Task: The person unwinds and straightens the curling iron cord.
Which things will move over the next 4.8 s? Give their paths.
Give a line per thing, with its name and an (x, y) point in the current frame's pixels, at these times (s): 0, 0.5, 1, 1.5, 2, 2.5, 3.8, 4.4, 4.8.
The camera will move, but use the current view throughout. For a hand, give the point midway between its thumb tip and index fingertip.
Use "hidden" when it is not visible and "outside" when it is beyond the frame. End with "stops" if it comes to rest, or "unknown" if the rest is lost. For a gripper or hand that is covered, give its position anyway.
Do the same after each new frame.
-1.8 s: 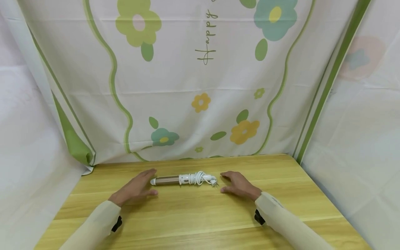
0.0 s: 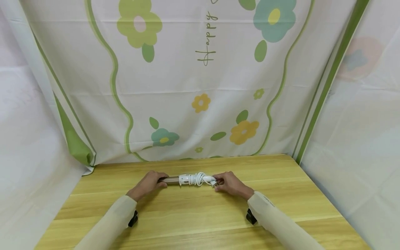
white and gold curling iron with cord: (184, 180) (183, 182) (182, 182) (183, 183) (182, 184) stops
left hand: (167, 184) (166, 186) (164, 187) (162, 189) (161, 189) stops
right hand: (213, 185) (213, 187) (214, 186) (216, 185) (216, 186) (213, 188) (215, 193) stops

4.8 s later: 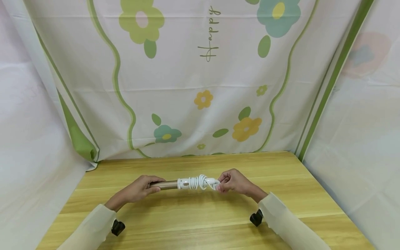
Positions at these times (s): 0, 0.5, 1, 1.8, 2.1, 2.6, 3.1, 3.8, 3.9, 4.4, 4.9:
right hand: (217, 189) (216, 183) (216, 183) (214, 180) (214, 179) (213, 178) (214, 178) (215, 176) (215, 175) (215, 170) (218, 167)

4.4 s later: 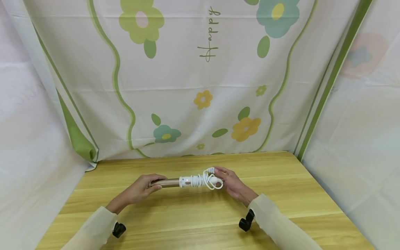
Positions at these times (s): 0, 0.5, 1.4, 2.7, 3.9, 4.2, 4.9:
white and gold curling iron with cord: (184, 182) (183, 180) (177, 175) (173, 179) (167, 174) stops
left hand: (164, 184) (162, 184) (155, 180) (151, 182) (144, 179) stops
right hand: (214, 170) (217, 167) (224, 178) (232, 161) (249, 177) (252, 173) (262, 152)

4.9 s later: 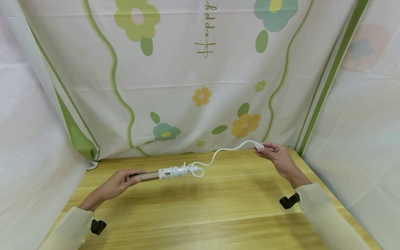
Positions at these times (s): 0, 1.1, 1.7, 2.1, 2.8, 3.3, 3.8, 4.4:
white and gold curling iron with cord: (165, 174) (159, 169) (158, 171) (154, 165) (150, 166) (150, 168) (150, 168) (151, 172)
left hand: (142, 177) (136, 175) (134, 177) (130, 173) (126, 173) (125, 174) (125, 175) (127, 178)
right hand: (261, 148) (266, 169) (278, 148) (282, 150) (282, 159) (279, 170) (285, 179) (291, 180)

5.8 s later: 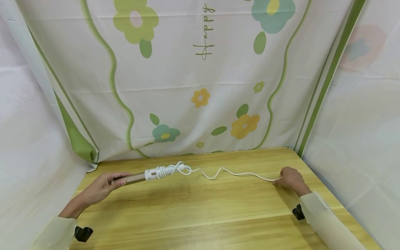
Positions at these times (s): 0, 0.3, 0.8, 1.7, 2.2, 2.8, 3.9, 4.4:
right hand: (281, 183) (280, 182) (270, 181) (230, 175) (209, 172) (201, 174) (210, 176) (210, 192)

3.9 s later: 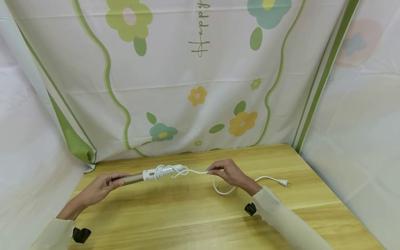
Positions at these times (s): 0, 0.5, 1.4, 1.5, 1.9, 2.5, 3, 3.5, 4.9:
right hand: (208, 174) (208, 191) (210, 162) (211, 159) (215, 163) (221, 181) (225, 159) (230, 147) (234, 184)

